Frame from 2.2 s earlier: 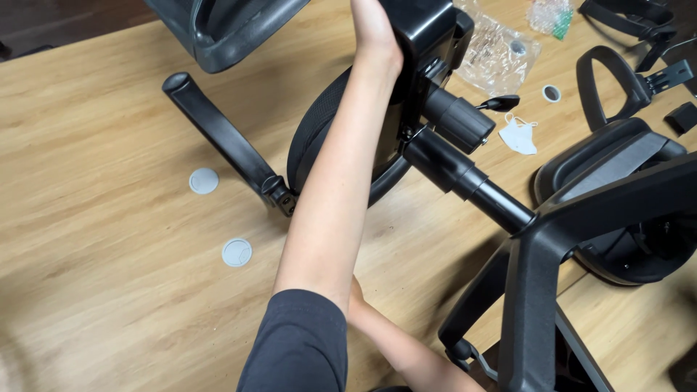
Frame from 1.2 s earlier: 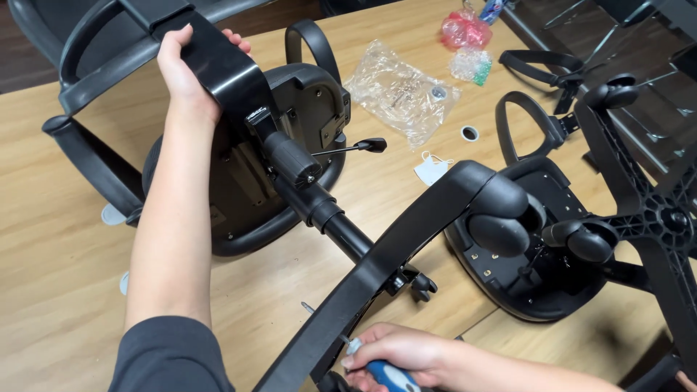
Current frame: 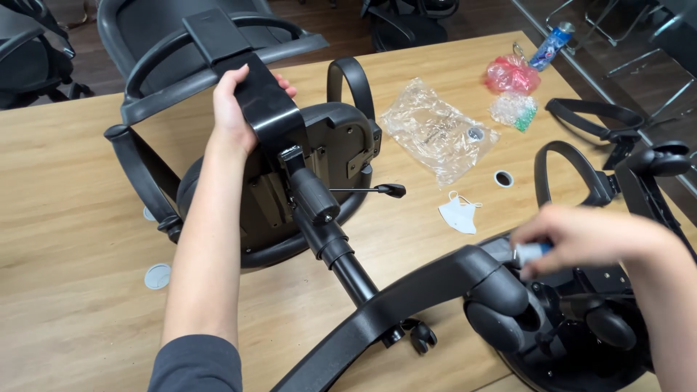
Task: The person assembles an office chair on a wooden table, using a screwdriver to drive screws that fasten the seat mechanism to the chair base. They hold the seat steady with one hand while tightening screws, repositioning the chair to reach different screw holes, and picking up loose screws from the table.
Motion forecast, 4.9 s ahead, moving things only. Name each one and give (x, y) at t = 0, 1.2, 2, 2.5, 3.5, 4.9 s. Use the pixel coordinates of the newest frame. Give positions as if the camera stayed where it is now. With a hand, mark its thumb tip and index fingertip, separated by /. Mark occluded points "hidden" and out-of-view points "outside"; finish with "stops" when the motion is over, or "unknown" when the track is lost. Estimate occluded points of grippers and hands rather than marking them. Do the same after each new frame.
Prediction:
blue and grey screwdriver: (523, 255) (344, 151) (345, 150) (347, 151) (352, 151) (359, 165)
black office chair with backrest: (303, 198) (306, 198) (310, 197) (310, 198) (317, 196) (325, 193)
left hand: (241, 67)/(274, 75) (246, 65)/(279, 73) (252, 67)/(283, 72) (256, 67)/(286, 71) (262, 64)/(291, 70) (265, 57)/(292, 67)
right hand: (522, 279)/(517, 266) (325, 157)/(330, 156) (324, 151)/(331, 154) (328, 145)/(331, 153) (331, 143)/(336, 157) (340, 160)/(348, 170)

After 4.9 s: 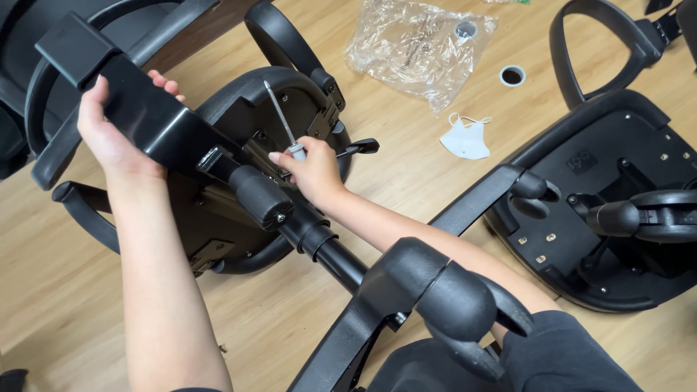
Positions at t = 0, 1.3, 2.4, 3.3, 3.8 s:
blue and grey screwdriver: (297, 151) (279, 131) (270, 120) (263, 126) (265, 124)
black office chair with backrest: (261, 205) (260, 185) (248, 187) (241, 194) (238, 194)
left hand: (94, 80)/(143, 75) (78, 87)/(120, 70) (75, 81)/(116, 66) (65, 83)/(109, 67) (62, 85)/(105, 69)
right hand: (271, 155)/(287, 161) (261, 137)/(267, 130) (247, 123)/(262, 126) (242, 122)/(262, 134) (241, 122)/(252, 135)

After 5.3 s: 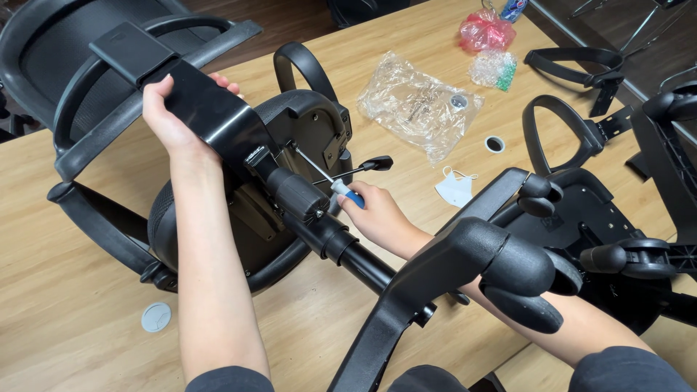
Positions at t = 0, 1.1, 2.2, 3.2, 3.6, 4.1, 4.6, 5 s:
blue and grey screwdriver: (339, 187) (339, 184) (338, 182) (340, 180) (344, 172) stops
left hand: (164, 78)/(203, 77) (169, 77)/(208, 76) (177, 78)/(212, 77) (190, 82)/(219, 79) stops
right hand: (338, 198)/(342, 196) (343, 199)/(349, 190) (338, 194)/(350, 191) (337, 181)/(344, 199) (356, 190)/(358, 179) (337, 174)/(345, 192) (350, 187)/(357, 182) (338, 176)/(343, 192)

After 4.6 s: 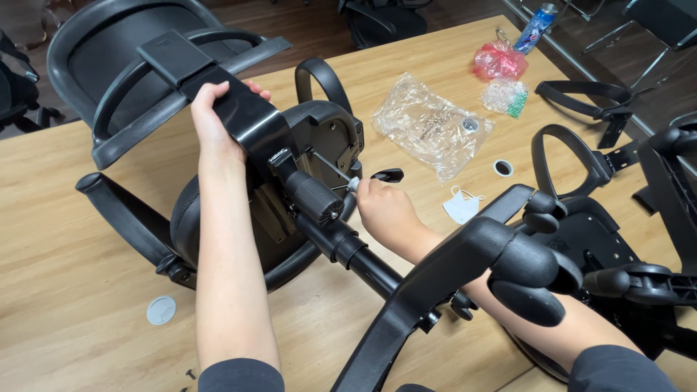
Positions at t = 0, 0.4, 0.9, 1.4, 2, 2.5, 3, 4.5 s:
right hand: (362, 197)/(369, 192) (352, 184)/(355, 201) (349, 194)/(361, 205) (367, 194)/(370, 186) (349, 186)/(360, 197) (354, 192)/(366, 193) (356, 192)/(369, 189) (351, 194)/(360, 194)

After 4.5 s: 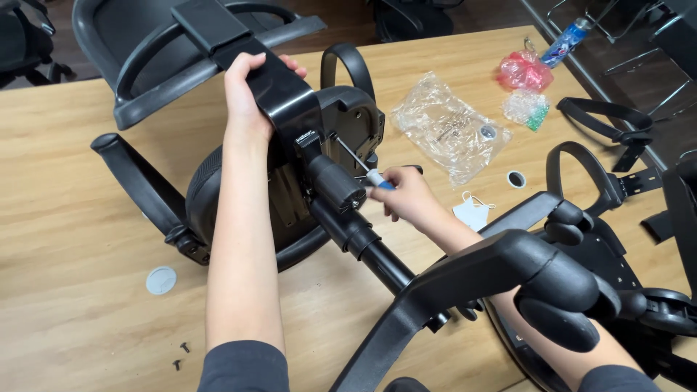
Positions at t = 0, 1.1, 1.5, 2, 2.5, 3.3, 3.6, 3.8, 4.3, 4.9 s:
right hand: (372, 189)/(381, 191) (389, 189)/(392, 175) (381, 175)/(383, 187) (385, 181)/(393, 178) (391, 167)/(387, 177) (378, 183)/(380, 189) (373, 198)/(382, 193) (389, 189)/(393, 186) (378, 173)/(379, 184) (383, 176)/(384, 184)

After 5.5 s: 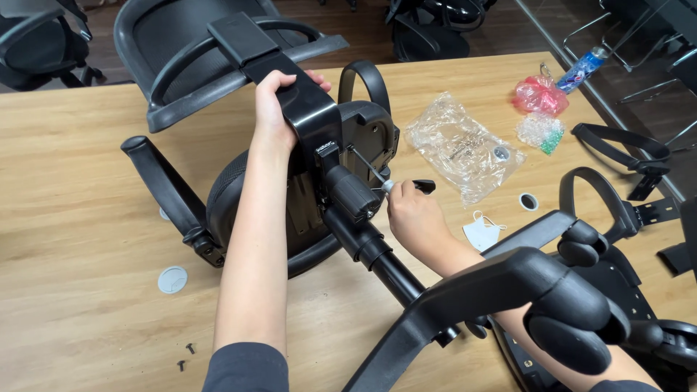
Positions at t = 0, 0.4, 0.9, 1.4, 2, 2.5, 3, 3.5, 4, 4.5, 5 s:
blue and grey screwdriver: (388, 185) (386, 183) (388, 182) (388, 184) (390, 180) (392, 177) (392, 179) (390, 177) (416, 194) (528, 219) outside
black office chair with backrest: (342, 205) (341, 201) (344, 202) (344, 202) (343, 203) (344, 201) (342, 201) (342, 200) (341, 205) (361, 242) (361, 242)
small black screw: (351, 147) (350, 145) (351, 145) (351, 145) (349, 147) (357, 144) (356, 146) (355, 144) (364, 162) hidden hidden
left hand: (290, 76)/(313, 73) (289, 74)/(312, 72) (291, 76)/(315, 74) (292, 76)/(314, 74) (291, 77)/(312, 74) (295, 77)/(317, 73) (295, 79)/(316, 74) (295, 77)/(317, 73) (285, 104)/(294, 109) (332, 255)/(337, 247) (197, 380)/(199, 370)
right hand: (389, 200)/(399, 201) (394, 180)/(388, 194) (390, 194)/(398, 195) (390, 199)/(395, 189) (391, 186)/(394, 185) (396, 191)/(403, 189) (394, 191)/(400, 188) (398, 180)/(395, 187) (427, 200)/(420, 207) (553, 239)/(525, 237) outside

